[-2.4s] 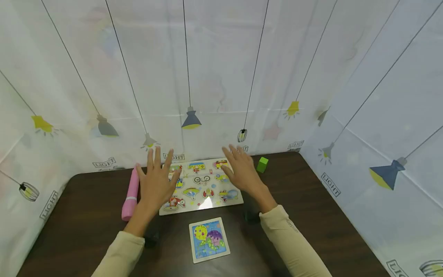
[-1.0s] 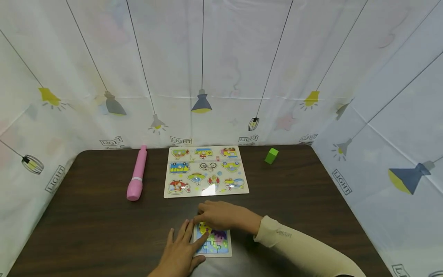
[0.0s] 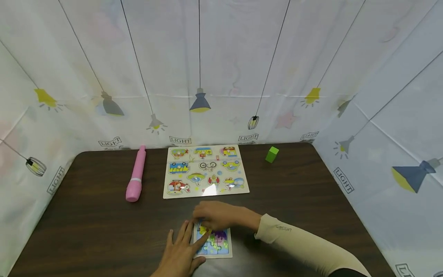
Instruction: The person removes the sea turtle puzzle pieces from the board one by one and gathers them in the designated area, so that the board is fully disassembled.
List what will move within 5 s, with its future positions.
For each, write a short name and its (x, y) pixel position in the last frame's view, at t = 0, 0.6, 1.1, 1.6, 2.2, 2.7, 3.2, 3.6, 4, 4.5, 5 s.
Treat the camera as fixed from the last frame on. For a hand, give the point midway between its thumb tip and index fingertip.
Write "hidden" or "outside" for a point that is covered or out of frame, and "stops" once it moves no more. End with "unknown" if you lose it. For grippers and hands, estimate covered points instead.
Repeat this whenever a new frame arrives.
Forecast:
blue and yellow corner puzzle piece: (202, 229) (238, 213) hidden hidden hidden (237, 212) stops
blue edge puzzle piece with yellow patch: (213, 224) (213, 224) (213, 224) (210, 226) (212, 223) (254, 211) stops
right hand: (206, 221) (241, 206) (224, 211) (217, 223) (221, 218) (257, 208) (255, 206) (235, 214) (225, 222) stops

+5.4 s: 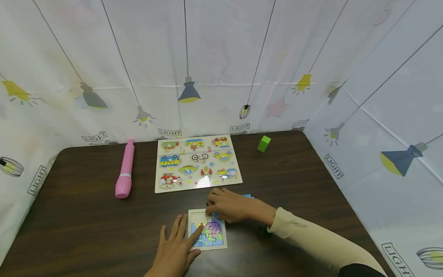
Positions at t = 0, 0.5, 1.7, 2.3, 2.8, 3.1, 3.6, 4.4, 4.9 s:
blue corner puzzle piece with purple tab: (216, 216) (217, 215) (230, 197) (263, 197) stops
half blue, half yellow edge puzzle piece: (195, 228) (195, 228) (195, 228) (195, 228) (195, 228) (195, 228) (197, 228) (209, 219) (235, 219)
right hand: (220, 214) (221, 216) (237, 195) (269, 192) (248, 191) (207, 224) (206, 226) (221, 216) (243, 215)

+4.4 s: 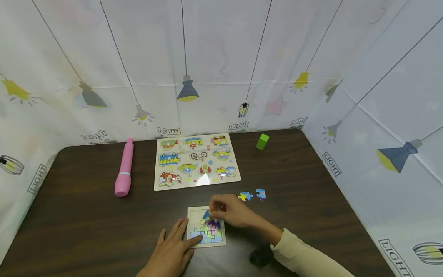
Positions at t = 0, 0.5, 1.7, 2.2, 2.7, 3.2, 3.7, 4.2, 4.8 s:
half blue, half yellow edge puzzle piece: (208, 216) (233, 216) hidden hidden (233, 215) stops
green, yellow and purple puzzle piece: (206, 226) (206, 226) (206, 226) (206, 227) (241, 205) (249, 214) stops
right hand: (220, 213) (241, 212) (214, 223) (214, 220) (249, 202) (255, 207) (252, 205) (222, 221) (221, 222)

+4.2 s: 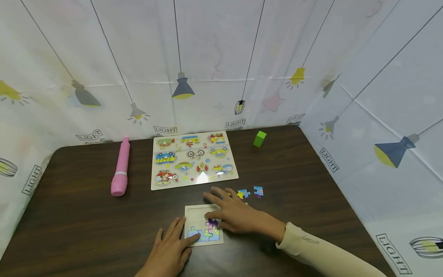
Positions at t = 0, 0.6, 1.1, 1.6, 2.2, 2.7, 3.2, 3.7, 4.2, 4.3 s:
purple turtle shell puzzle piece: (213, 223) (211, 222) (214, 221) (262, 211) stops
left hand: (206, 240) (206, 239) (205, 239) (205, 239) (206, 240) (206, 241) (205, 241) (197, 233) stops
right hand: (219, 218) (218, 220) (222, 220) (267, 208) (265, 205) (232, 211) (201, 233) (201, 232) (207, 228) (212, 226)

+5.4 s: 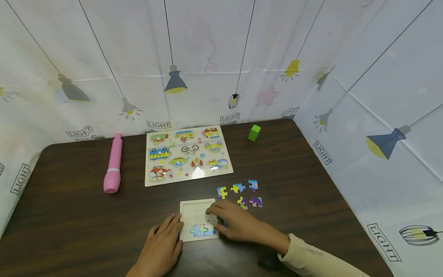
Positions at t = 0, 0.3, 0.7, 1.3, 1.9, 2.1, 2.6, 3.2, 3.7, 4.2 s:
plain blue corner puzzle piece: (212, 220) (218, 222) (228, 226) stops
blue and green edge puzzle piece: (199, 232) (197, 230) (196, 231) (196, 233) (245, 226) stops
blue, green and pink corner puzzle piece: (210, 230) (210, 230) (210, 230) (210, 230) (210, 230) (210, 230) (210, 230) (208, 230) (220, 220) (264, 224)
right hand: (218, 218) (202, 225) (204, 228) (203, 228) (251, 222) (250, 222) (235, 217) (214, 225) (226, 216) (267, 215)

